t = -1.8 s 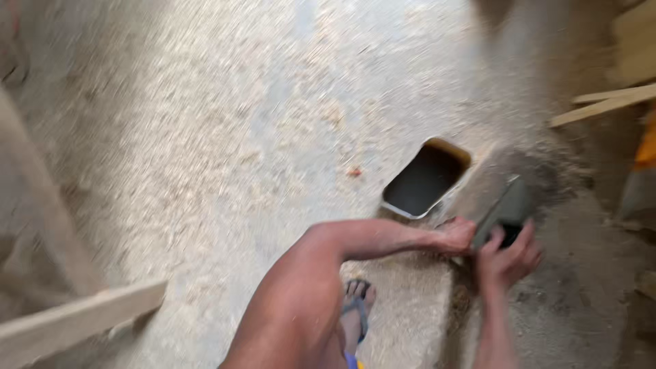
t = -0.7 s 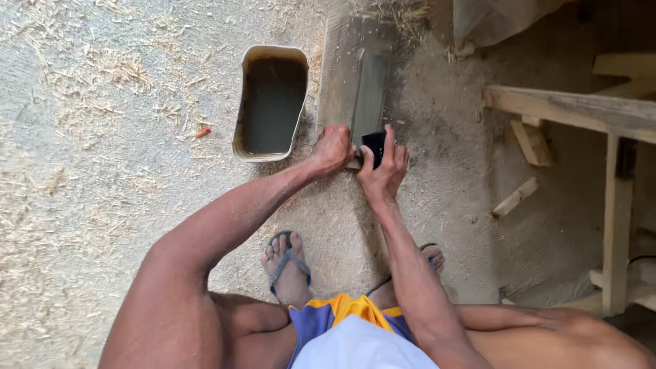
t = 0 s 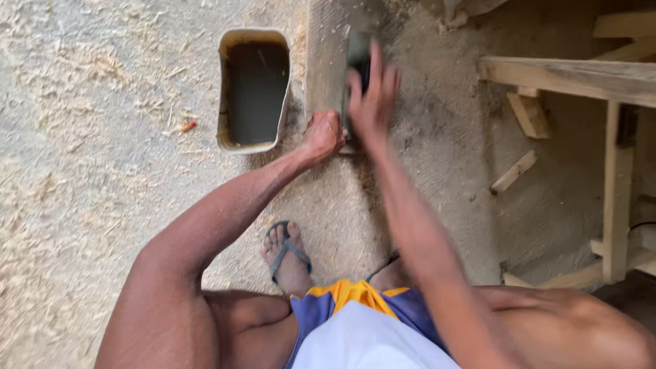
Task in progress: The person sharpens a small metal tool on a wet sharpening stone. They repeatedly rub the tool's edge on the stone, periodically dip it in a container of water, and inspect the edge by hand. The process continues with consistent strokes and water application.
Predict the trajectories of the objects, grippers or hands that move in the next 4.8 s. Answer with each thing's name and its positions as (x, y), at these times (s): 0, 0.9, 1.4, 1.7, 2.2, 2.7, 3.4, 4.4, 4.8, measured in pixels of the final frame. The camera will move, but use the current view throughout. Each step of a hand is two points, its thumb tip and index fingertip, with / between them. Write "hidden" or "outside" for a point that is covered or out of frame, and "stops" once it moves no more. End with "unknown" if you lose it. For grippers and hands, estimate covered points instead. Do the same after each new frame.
black blade-holding jig: (362, 70) (364, 114) (366, 42) (366, 104) (365, 32) (361, 40) (367, 21) (369, 118) (366, 97)
left hand: (345, 129)/(335, 134) (340, 124)/(340, 131) (341, 124)/(337, 135) (345, 122)/(338, 121) (344, 126)/(333, 130) (344, 122)/(335, 131) (346, 126)/(336, 130) (346, 121)/(340, 122) (353, 117)/(343, 110)
right hand: (349, 67)/(374, 28) (354, 84)/(378, 50) (353, 49)/(381, 13) (356, 86)/(380, 51) (354, 43)/(383, 4) (347, 37)/outside (354, 47)/(383, 11) (359, 88)/(385, 54) (352, 75)/(379, 43)

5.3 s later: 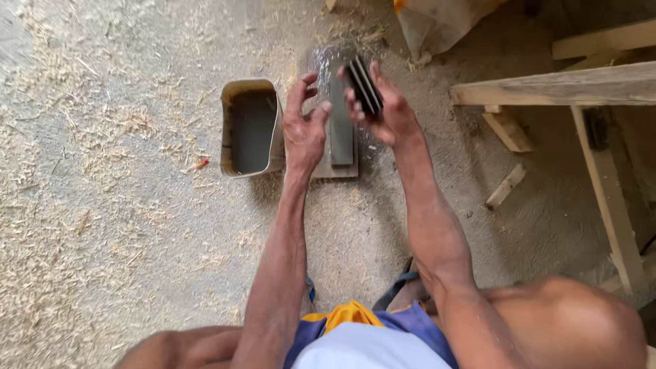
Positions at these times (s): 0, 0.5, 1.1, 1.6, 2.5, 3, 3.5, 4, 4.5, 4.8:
black blade-holding jig: (362, 87) (397, 116) (446, 140) (447, 138) (434, 121) (411, 141) (418, 139) (415, 150) (412, 155) (405, 162)
left hand: (325, 110)/(315, 80) (384, 122)/(369, 89) (436, 145)/(426, 105) (439, 146)/(429, 107) (415, 126)/(397, 99) (415, 150)/(403, 118) (425, 164)/(433, 138) (414, 169)/(425, 142) (402, 170)/(413, 148) (406, 182)/(402, 172)
right hand: (373, 64)/(341, 75) (403, 123)/(393, 113) (454, 139)/(458, 117) (460, 136)/(460, 116) (461, 128)/(459, 116) (425, 145)/(433, 142) (421, 158)/(417, 161) (424, 171)/(424, 166) (422, 169)/(412, 166) (415, 170)/(433, 176)

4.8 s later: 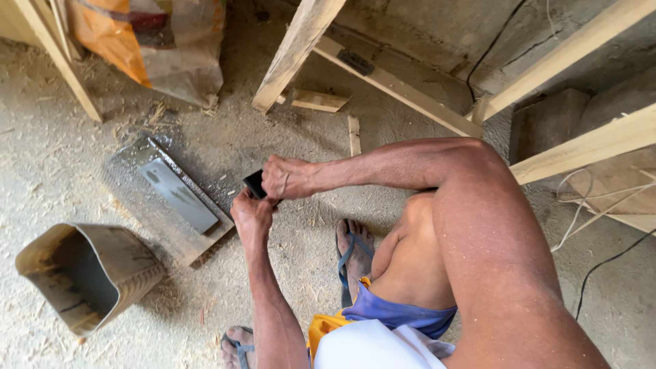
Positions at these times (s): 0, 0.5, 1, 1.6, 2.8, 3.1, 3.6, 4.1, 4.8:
black blade-holding jig: (257, 184) (256, 170) (267, 173) (257, 171) (238, 168) (239, 165) (234, 158) (226, 168) (225, 164)
left hand: (272, 198)/(265, 192) (261, 183)/(246, 163) (272, 189)/(265, 174) (273, 179)/(249, 166) (259, 175)/(234, 162) (245, 170)/(230, 157) (210, 178)/(224, 156) (215, 177)/(223, 164) (217, 173)/(204, 161)
right hand: (270, 184)/(286, 177) (265, 177)/(276, 176) (287, 170)/(286, 171) (266, 164)/(264, 163) (252, 160)/(240, 159) (243, 155)/(244, 160) (239, 151)/(232, 148) (233, 154)/(226, 158) (233, 144)/(225, 147)

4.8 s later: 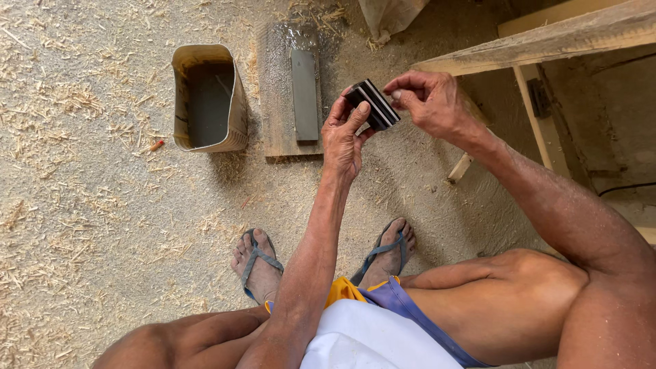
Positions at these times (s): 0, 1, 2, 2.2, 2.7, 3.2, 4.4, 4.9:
black blade-holding jig: (372, 106) (363, 108) (376, 129) (371, 125) (514, 110) hidden (523, 72) (523, 72)
gray-green sharpening stone: (304, 95) (304, 95) (304, 95) (304, 95) (304, 95) (304, 95) (304, 95) (303, 79)
slotted metal planer blade: hidden (390, 95) (380, 130) (406, 131) (547, 144) (587, 101) (331, 77) (309, 106)
left hand: (364, 108)/(354, 89) (360, 109)/(346, 94) (366, 118)/(360, 106) (358, 114)/(352, 108) (513, 98)/(510, 86) (543, 81)/(546, 61) (239, 42)/(235, 44) (223, 94)/(222, 92)
right hand: (397, 95)/(387, 91) (398, 93)/(390, 87) (386, 151)/(382, 102) (403, 170)/(407, 120) (534, 153)/(542, 118) (577, 136)/(600, 89) (307, 86)/(329, 77) (296, 117)/(324, 97)

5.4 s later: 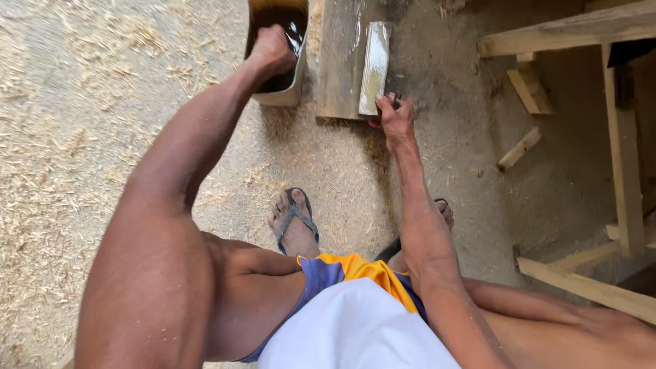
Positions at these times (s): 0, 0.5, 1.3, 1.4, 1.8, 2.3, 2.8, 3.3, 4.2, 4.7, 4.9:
gray-green sharpening stone: (375, 68) (375, 58) (363, 75) (367, 77) (365, 70) stops
slotted metal planer blade: (395, 103) (395, 83) (371, 78) (371, 72) (372, 50) (372, 69) (372, 85) (375, 77) hidden hidden hidden
left hand: (293, 49)/(283, 40) (285, 50)/(296, 35) (293, 53)/(295, 49) (293, 55)/(296, 41) (285, 14)/(290, 7) unknown
right hand: (376, 80)/(369, 84) (383, 83)/(388, 79) (387, 72)/(369, 63) (380, 71)/(358, 74) (351, 55)/(345, 31) (284, 47)/(288, 53) (367, 71)/(367, 68) (372, 88)/(378, 73) (371, 84)/(376, 49) (372, 68)/(378, 40) (368, 78)/(374, 51)

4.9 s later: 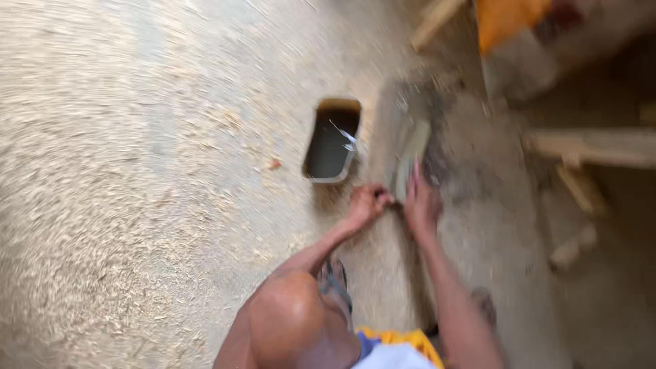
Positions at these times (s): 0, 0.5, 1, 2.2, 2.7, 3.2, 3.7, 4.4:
slotted metal planer blade: hidden hidden (419, 139) (411, 189) (418, 183) (425, 177) (426, 150) (422, 133)
left hand: (391, 195)/(387, 191) (356, 122)/(357, 112) (342, 145)/(345, 137) (399, 176)/(396, 167) (394, 171)/(395, 169) (399, 175)/(397, 171) (401, 177)/(395, 174) (372, 125)/(364, 132)
right hand: (413, 166)/(420, 144) (414, 162)/(420, 140) (416, 154)/(421, 134) (417, 162)/(426, 136) (461, 134)/(463, 124) (425, 169)/(427, 168) (421, 165)/(434, 144) (423, 153)/(415, 158)

